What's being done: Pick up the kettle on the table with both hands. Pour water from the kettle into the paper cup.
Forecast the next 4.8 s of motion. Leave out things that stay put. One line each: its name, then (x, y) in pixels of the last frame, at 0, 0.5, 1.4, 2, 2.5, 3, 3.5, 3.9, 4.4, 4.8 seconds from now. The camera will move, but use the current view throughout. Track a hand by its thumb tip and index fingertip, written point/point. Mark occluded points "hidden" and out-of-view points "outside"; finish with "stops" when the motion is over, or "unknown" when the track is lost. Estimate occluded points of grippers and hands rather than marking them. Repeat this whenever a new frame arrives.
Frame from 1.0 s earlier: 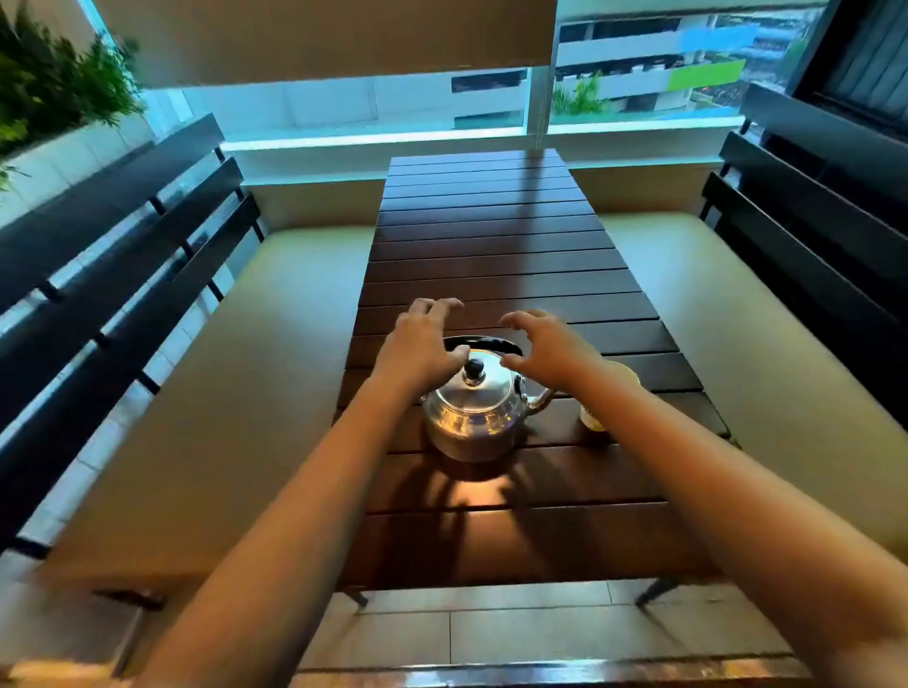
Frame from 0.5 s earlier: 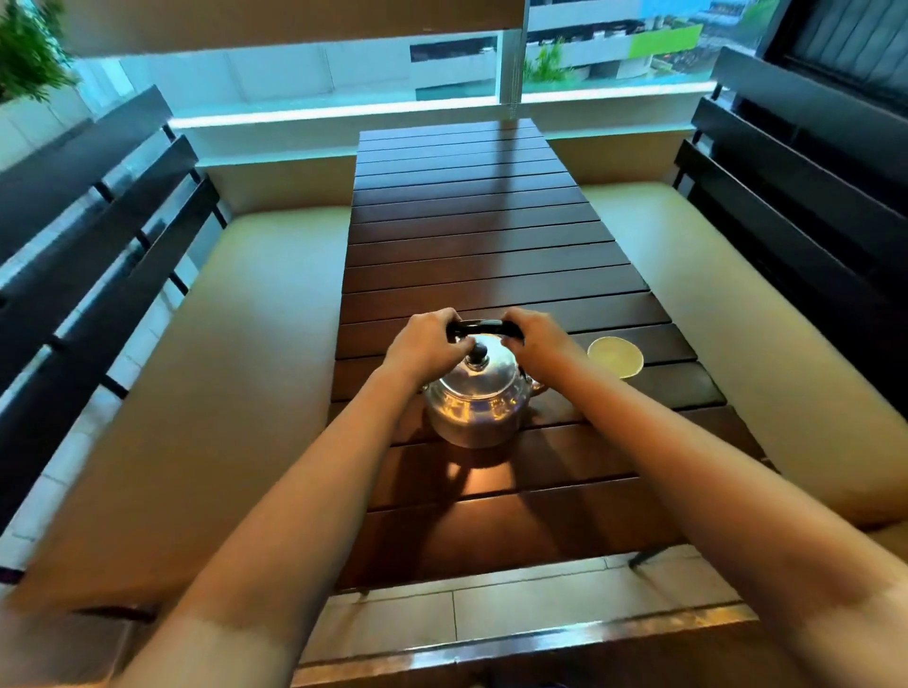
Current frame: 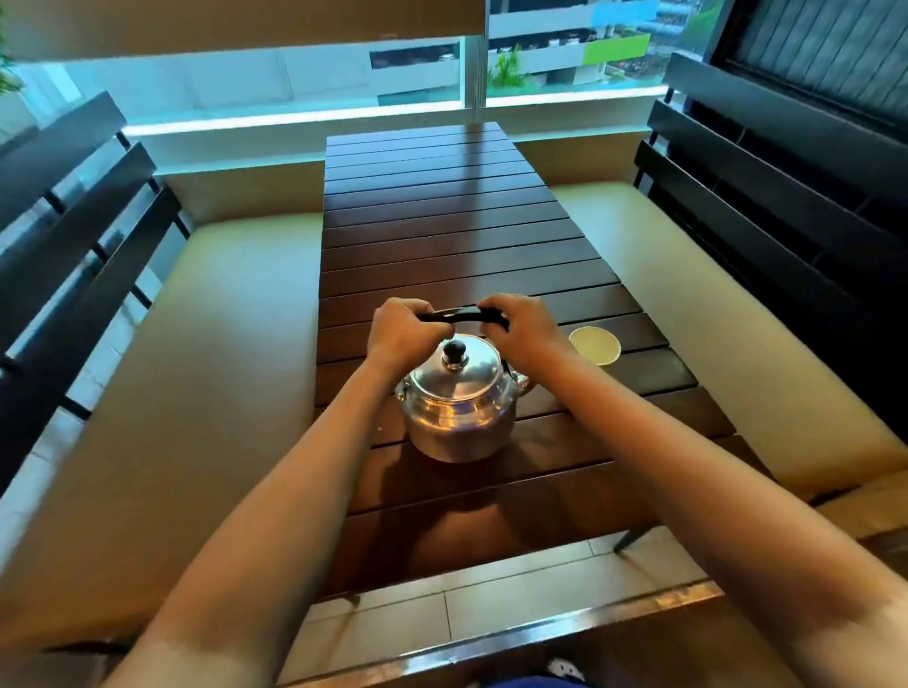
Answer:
silver metal kettle with black handle: (458, 396) (483, 379) (537, 347) (533, 348) (527, 346) stops
left hand: (449, 331)/(443, 337) (473, 301)/(473, 306) (546, 272)/(542, 279) (570, 264)/(559, 262) (571, 262)/(561, 257) (572, 257)/(565, 251) stops
right hand: (481, 322)/(474, 307) (507, 379)/(545, 332) (539, 372)/(544, 338) (543, 373)/(539, 347) (539, 372)/(535, 347) (537, 367)/(532, 343) stops

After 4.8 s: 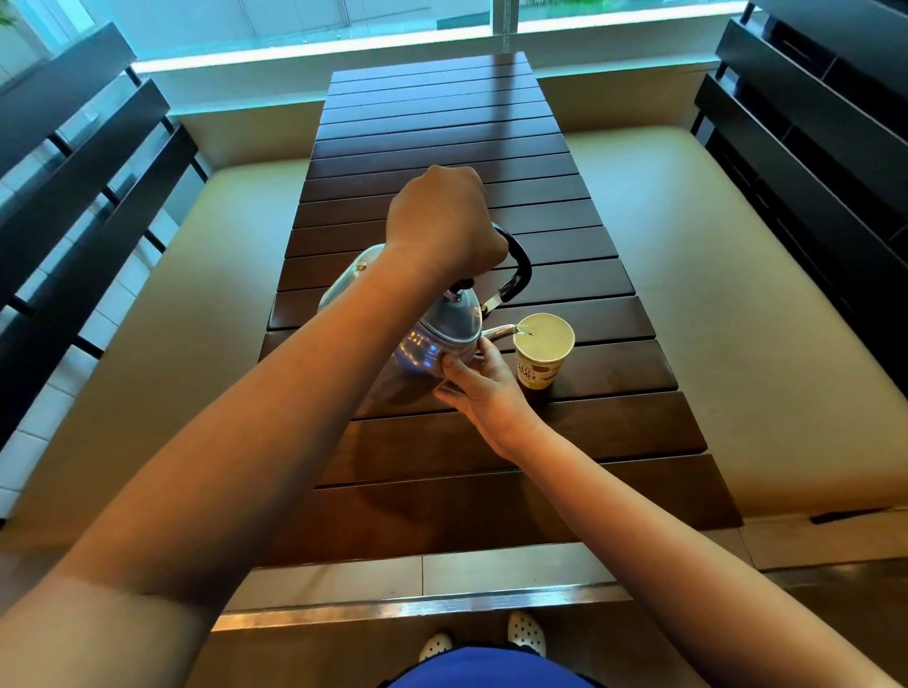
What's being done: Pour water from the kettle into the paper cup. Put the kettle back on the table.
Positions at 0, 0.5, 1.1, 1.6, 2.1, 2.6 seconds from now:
silver metal kettle with black handle: (421, 335) (422, 336) (407, 349) (396, 361) (388, 375) (389, 384)
left hand: (486, 235)/(479, 226) (484, 237)/(477, 229) (418, 264)/(418, 266) (379, 283)/(379, 288) (365, 312)/(361, 313) (367, 328)/(365, 325)
right hand: (442, 363)/(453, 332) (442, 364)/(455, 331) (429, 377)/(463, 337) (447, 295)/(453, 240) (425, 301)/(411, 277) (427, 316)/(416, 292)

